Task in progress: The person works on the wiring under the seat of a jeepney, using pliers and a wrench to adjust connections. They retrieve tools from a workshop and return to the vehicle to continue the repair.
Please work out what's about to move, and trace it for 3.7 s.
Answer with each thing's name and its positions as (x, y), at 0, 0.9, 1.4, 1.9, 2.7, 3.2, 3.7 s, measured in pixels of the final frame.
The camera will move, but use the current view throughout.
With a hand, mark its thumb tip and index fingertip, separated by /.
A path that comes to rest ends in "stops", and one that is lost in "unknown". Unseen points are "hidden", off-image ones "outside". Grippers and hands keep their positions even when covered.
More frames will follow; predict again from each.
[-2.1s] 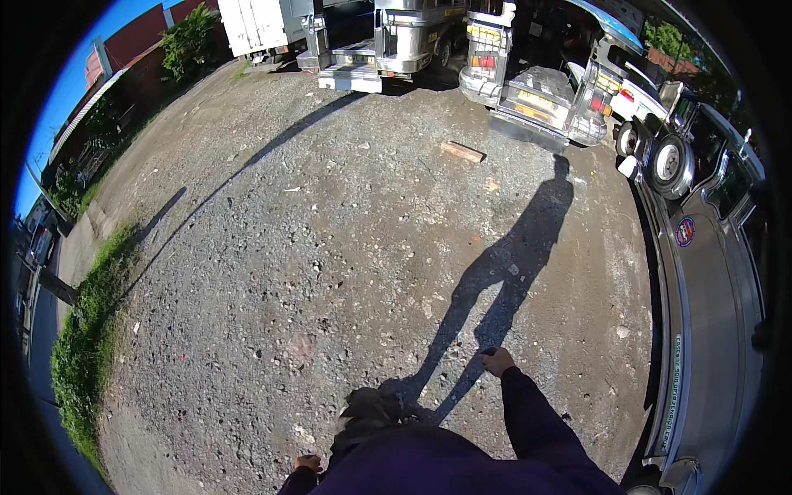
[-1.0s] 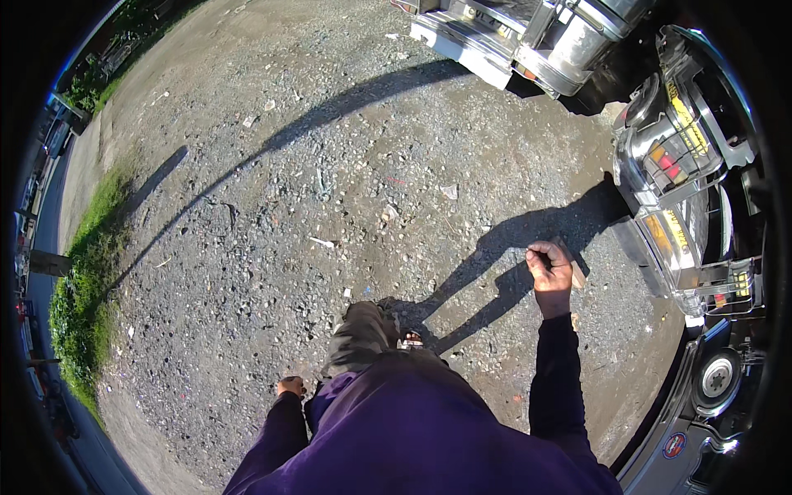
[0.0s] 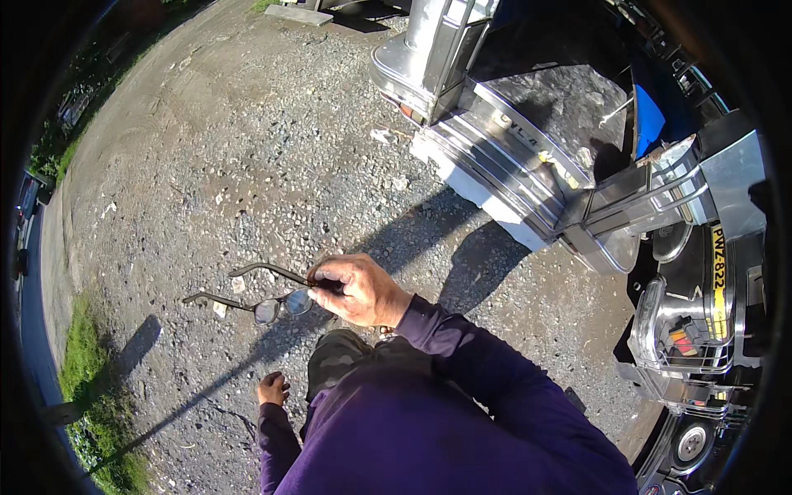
black-framed eyeglasses: (275, 301) (323, 19) outside outside hidden hidden hidden
left hand: (280, 376)/(280, 372) (242, 131)/(242, 136) (283, 78)/(278, 82) (369, 13)/(368, 15) outside outside outside
right hand: (310, 294)/(313, 282) (331, 17)/(332, 16) outside outside outside outside (517, 8)/(519, 12)

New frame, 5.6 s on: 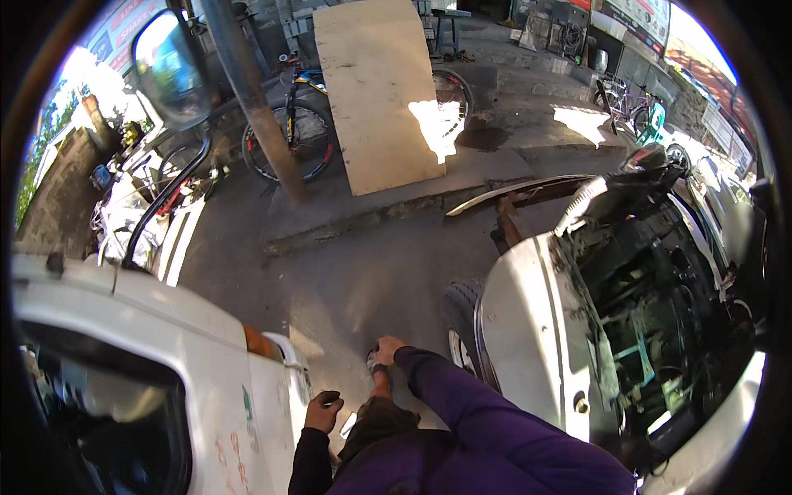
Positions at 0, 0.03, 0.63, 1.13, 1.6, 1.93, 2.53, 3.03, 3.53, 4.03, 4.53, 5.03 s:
left hand: (342, 405)/(339, 399) (337, 391)/(334, 385) (355, 197)/(353, 199) (370, 164)/(367, 167) (468, 94)/(466, 98) (484, 85)/(482, 87) (495, 60)/(492, 63) (483, 42)/(478, 44) (474, 25)/(472, 26) (471, 6)/(470, 9) outside outside
right hand: (378, 360)/(385, 355) (374, 348)/(381, 343) (434, 230)/(434, 234) (465, 166)/(467, 176) (526, 162)/(524, 164) (533, 147)/(532, 151) (553, 79)/(554, 82) (539, 67)/(540, 71) (525, 29)/(527, 31) (520, 22)/(521, 26) outside outside

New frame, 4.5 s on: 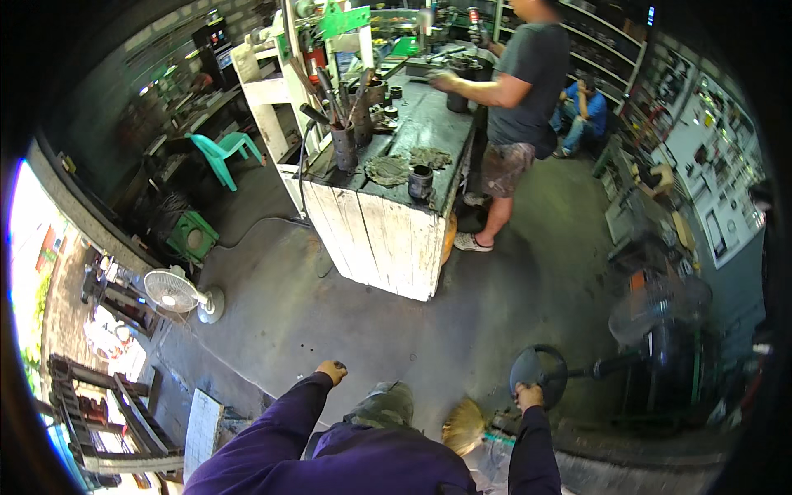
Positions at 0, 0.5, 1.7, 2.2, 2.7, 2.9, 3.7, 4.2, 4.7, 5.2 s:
left hand: (342, 374)/(347, 374) (355, 354)/(361, 344) (284, 312)/(281, 310) (259, 181)/(258, 178) (224, 156)/(228, 154) (229, 132)/(234, 128) (279, 81)/(280, 77) stops
right hand: (517, 387)/(517, 389) (518, 340)/(519, 344) (391, 162)/(393, 160) (325, 190)/(328, 189) (278, 193)/(285, 192) (281, 186)/(288, 186) (282, 156)/(290, 158) (363, 89)/(370, 91) (381, 106)/(389, 106) (385, 111)/(393, 109)

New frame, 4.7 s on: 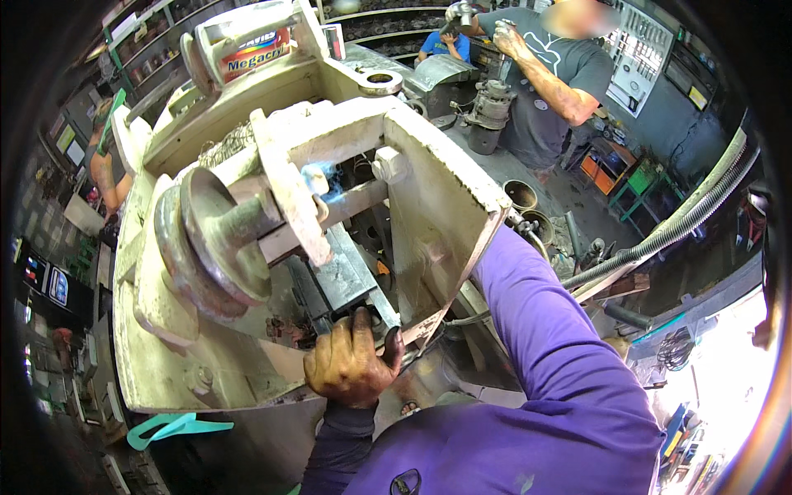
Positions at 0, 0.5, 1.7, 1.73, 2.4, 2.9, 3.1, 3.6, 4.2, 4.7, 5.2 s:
small metal tool: hidden hidden hidden hidden (599, 419) (650, 428) (663, 421) (676, 428) (673, 470) (652, 490) outside
left hand: (397, 327)/(357, 308) (392, 330)/(356, 314) (391, 324)/(352, 308) (389, 324)/(351, 307) (602, 423)/(597, 419) (649, 429)/(646, 427) (663, 420)/(662, 415) (678, 428)/(679, 421) (677, 469)/(677, 465) (653, 490)/(654, 488) outside
right hand: (440, 204)/(439, 196) (443, 207)/(444, 197) (448, 222)/(448, 210) (451, 235)/(452, 222) (598, 425)/(593, 423) (647, 437)/(645, 438) (662, 426)/(657, 432) (675, 431)/(668, 436) (672, 470)/(667, 473) (652, 491)/(648, 492) outside

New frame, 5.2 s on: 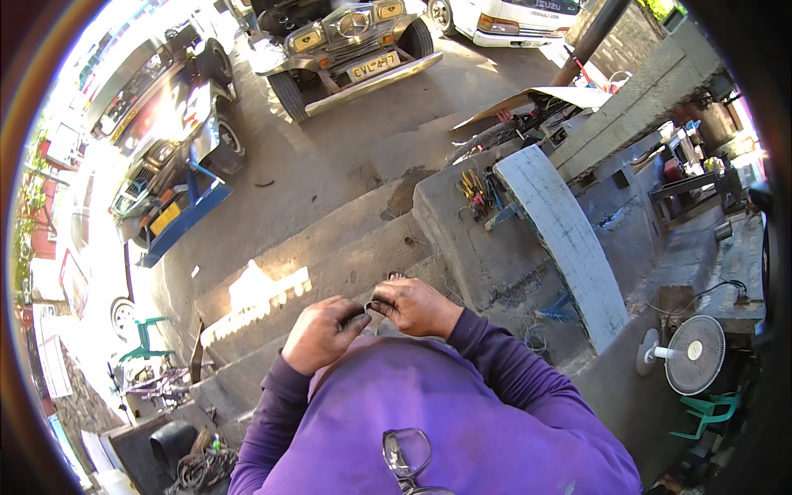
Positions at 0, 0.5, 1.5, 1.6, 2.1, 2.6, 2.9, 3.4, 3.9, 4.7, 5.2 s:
small metal tool: (369, 309) (359, 204) hidden hidden hidden hidden hidden hidden hidden hidden hidden
yellow-handled long-nose pliers: (474, 192) (474, 192) (474, 192) (474, 192) (472, 204) (455, 125) (472, 192) (473, 191) (473, 191) (471, 201) (463, 105)
yellow-and-black pliers: (471, 198) (471, 198) (471, 198) (471, 198) (471, 198) (471, 198) (471, 198) (461, 206) (445, 153) (440, 82) (463, 103)
left hand: (363, 321)/(358, 313) (356, 207)/(355, 207) (379, 123)/(372, 123) (387, 116)/(381, 116) (411, 88)/(412, 89) (453, 100)/(453, 103) (452, 97)/(453, 99) (441, 86)/(439, 88) (458, 98)/(456, 103) (448, 80)/(447, 85) (473, 102)/(472, 108)
right hand: (374, 309)/(380, 302) (368, 205)/(375, 203) (451, 184)/(454, 190) (458, 185)/(458, 190) (482, 209)/(479, 209) (447, 129)/(445, 134) (476, 197)/(471, 198) (456, 197)/(457, 213) (445, 154)/(448, 156) (467, 197)/(469, 214) (457, 105)/(458, 113)

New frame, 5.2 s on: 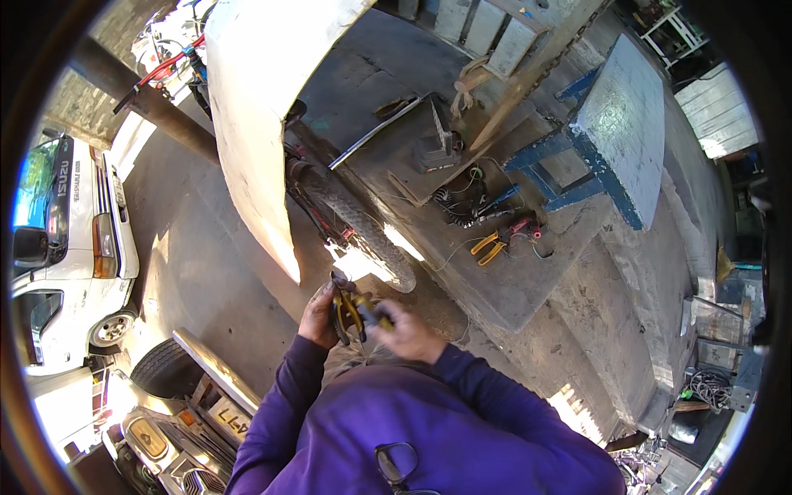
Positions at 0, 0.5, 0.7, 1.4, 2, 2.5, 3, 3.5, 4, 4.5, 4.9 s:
yellow-handled long-nose pliers: (371, 313) (302, 400) (315, 442) (401, 481) (487, 449) outside outside outside outside outside (334, 490)
yellow-and-black pliers: (344, 309) (298, 396) (312, 440) (400, 484) (487, 456) outside outside outside outside outside (330, 490)
black cordless LED work light: (438, 141) (446, 142) (457, 136) (303, 345) (347, 491) outside outside outside outside (412, 483) (454, 454)
left hand: (327, 284)/(341, 282) (281, 374)/(291, 369) (295, 421)/(303, 417) (380, 476)/(382, 471) (482, 454)/(479, 450) outside outside outside outside outside (326, 472)/(330, 468)
right hand: (370, 326)/(375, 313) (450, 171)/(462, 146) (468, 165)/(455, 164) (339, 345)/(310, 324) (346, 474)/(327, 477) outside outside outside outside (427, 483)/(432, 469) (451, 461)/(463, 449)

